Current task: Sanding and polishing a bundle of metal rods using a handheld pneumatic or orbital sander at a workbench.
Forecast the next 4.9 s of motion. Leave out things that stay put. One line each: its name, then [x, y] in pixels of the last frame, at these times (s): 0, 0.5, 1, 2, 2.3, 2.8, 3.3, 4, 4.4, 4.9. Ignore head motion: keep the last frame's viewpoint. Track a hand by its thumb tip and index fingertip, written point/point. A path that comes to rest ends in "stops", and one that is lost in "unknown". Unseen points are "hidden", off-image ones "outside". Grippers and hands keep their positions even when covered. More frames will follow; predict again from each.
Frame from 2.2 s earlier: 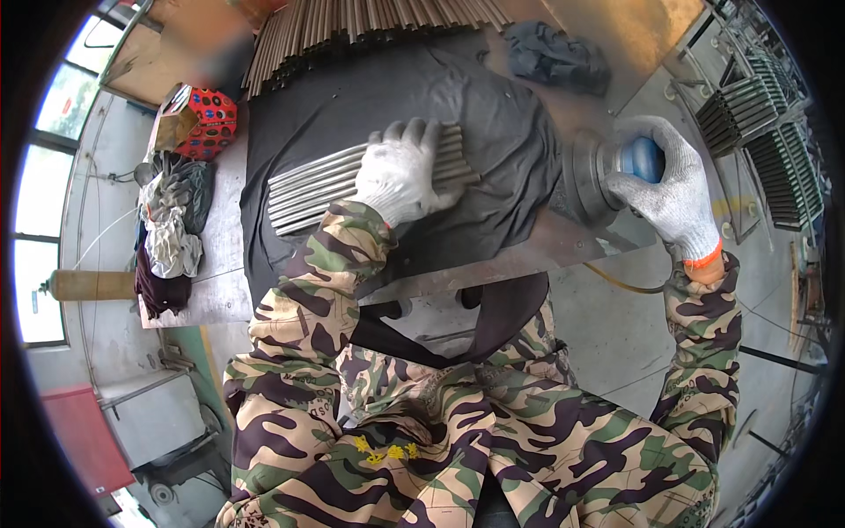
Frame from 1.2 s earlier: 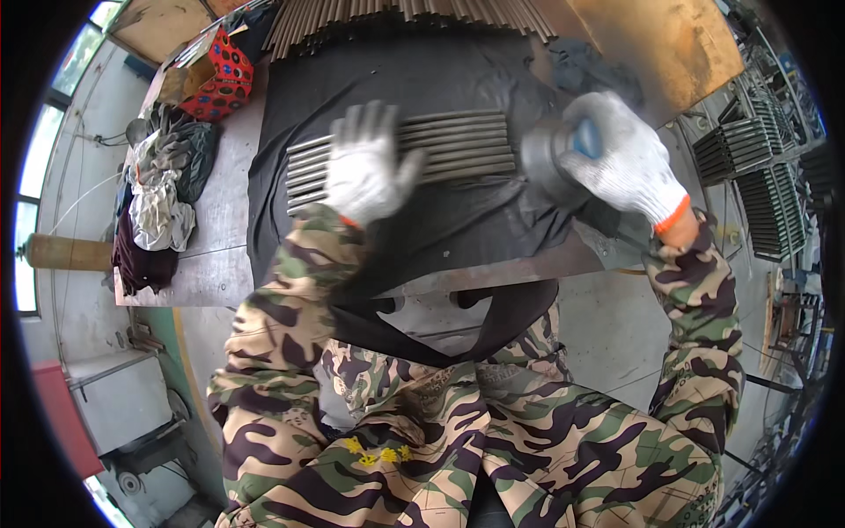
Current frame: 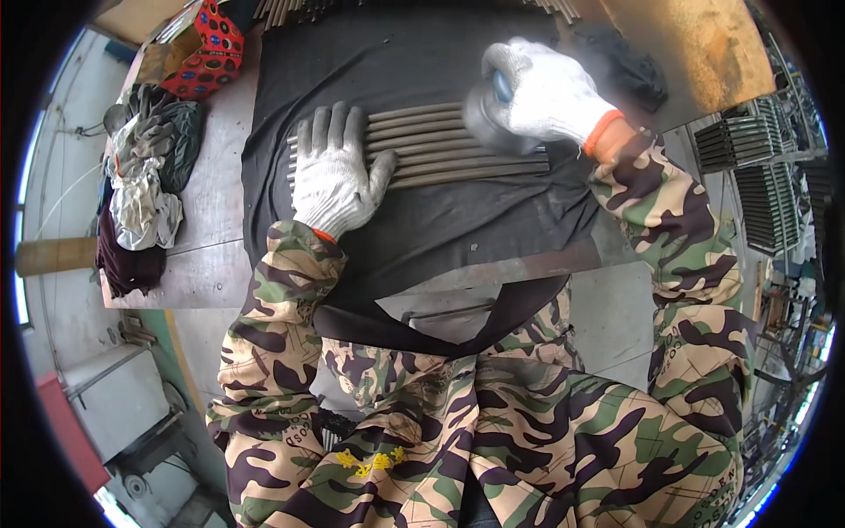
bundle of metal rods: [420, 145] [415, 143] [409, 138] [413, 134] [415, 122] [409, 118] [421, 128] [413, 133] stops
blue and grey pneumatic sander: [499, 108] [481, 109] [452, 121] [461, 122] [453, 120] [450, 119] [460, 107] [453, 119] [448, 124] [444, 120]
left hand: [388, 152]/[357, 106] [379, 143]/[347, 103] [380, 125]/[349, 93] [394, 122]/[368, 94] [385, 90]/[360, 78] [383, 90]/[365, 73] [401, 103]/[379, 86] [382, 111]/[362, 90] [384, 108]/[363, 87] [381, 116]/[357, 96]
right hand: [494, 94]/[497, 72] [473, 95]/[475, 74] [451, 109]/[449, 87] [456, 110]/[453, 86] [446, 110]/[445, 84] [444, 103]/[450, 78] [457, 89]/[468, 71] [450, 97]/[457, 82] [447, 99]/[456, 82] [440, 100]/[450, 83]

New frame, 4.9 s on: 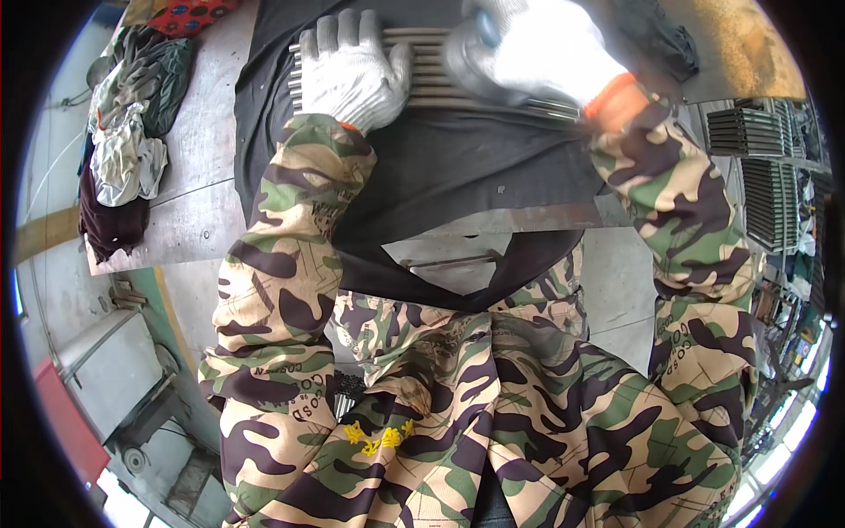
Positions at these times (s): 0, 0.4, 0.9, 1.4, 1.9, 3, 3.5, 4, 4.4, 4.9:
bundle of metal rods: [430, 69] [436, 58] [437, 52] [438, 63] [429, 61] [425, 69] [430, 67] [448, 64] [448, 68] [446, 82]
blue and grey pneumatic sander: [479, 50] [485, 44] [485, 43] [478, 59] [478, 53] [460, 54] [470, 49] [538, 78] [542, 55] [551, 55]
left hand: [401, 44]/[376, 21] [405, 24]/[380, 9] [399, 19]/outside [402, 32]/[365, 7] [390, 33]/[359, 3] [385, 56]/[359, 37] [384, 46]/[360, 23] [379, 39]/[355, 20] [378, 45]/[356, 27] [374, 72]/[348, 31]
right hand: [478, 28]/[489, 13] [481, 32]/[485, 7] [481, 35]/[481, 6] [469, 45]/[469, 17] [475, 39]/[476, 8] [458, 34]/[469, 18] [473, 23]/[481, 13] [541, 60]/[549, 38] [547, 38]/[550, 24] [547, 45]/[549, 18]

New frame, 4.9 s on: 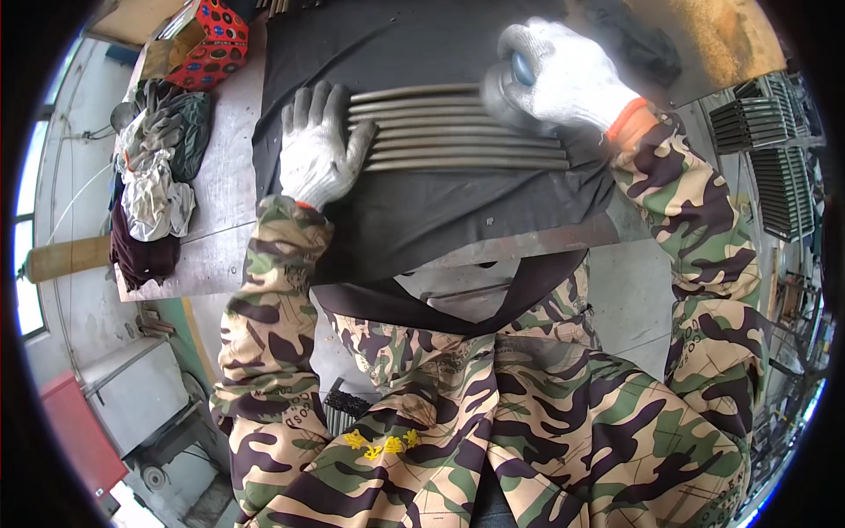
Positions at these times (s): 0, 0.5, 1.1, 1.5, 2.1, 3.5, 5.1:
bundle of metal rods: [428, 128] [420, 135] [429, 130] [415, 132] [421, 141] [412, 152] [412, 128]
blue and grey pneumatic sander: [514, 87] [493, 90] [462, 89] [437, 103] [459, 112] [454, 109] [435, 113]
left hand: [364, 126]/[338, 92] [363, 126]/[342, 97] [363, 118]/[340, 91] [368, 119]/[343, 91] [361, 127]/[338, 99] [358, 136]/[327, 100] [369, 87]/[340, 75]
right hand: [508, 79]/[506, 53] [495, 80]/[488, 55] [462, 81]/[449, 60] [434, 82]/[437, 62] [454, 92]/[457, 71] [458, 99]/[456, 74] [432, 105]/[430, 82]

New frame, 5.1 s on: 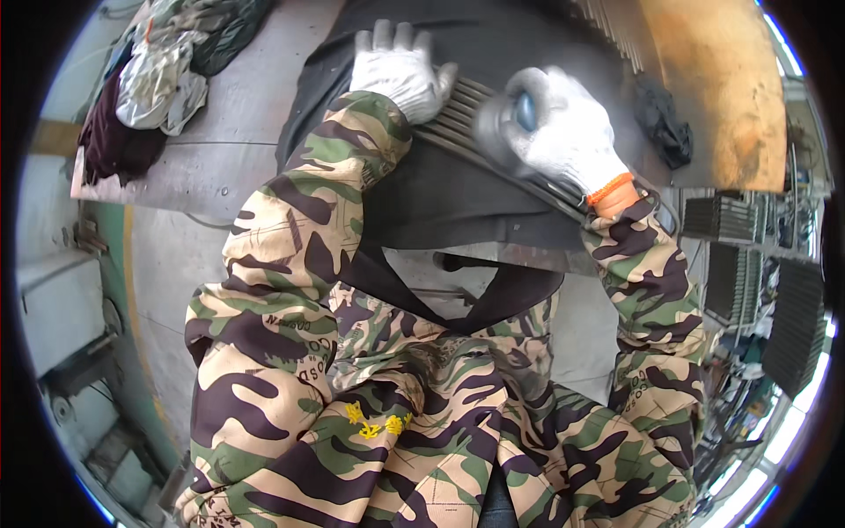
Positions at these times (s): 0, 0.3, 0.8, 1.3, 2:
bundle of metal rods: [467, 121] [465, 126] [479, 124] [464, 118] [478, 138]
blue and grey pneumatic sander: [508, 121] [500, 146] [516, 121] [498, 144] [545, 140]
left hand: [447, 66]/[424, 40] [446, 86]/[432, 54] [455, 69]/[433, 36] [444, 76]/[426, 44] [430, 88]/[421, 58]
right hand: [511, 114]/[517, 93] [500, 133]/[506, 111] [515, 113]/[521, 93] [500, 127]/[506, 101] [547, 129]/[555, 112]

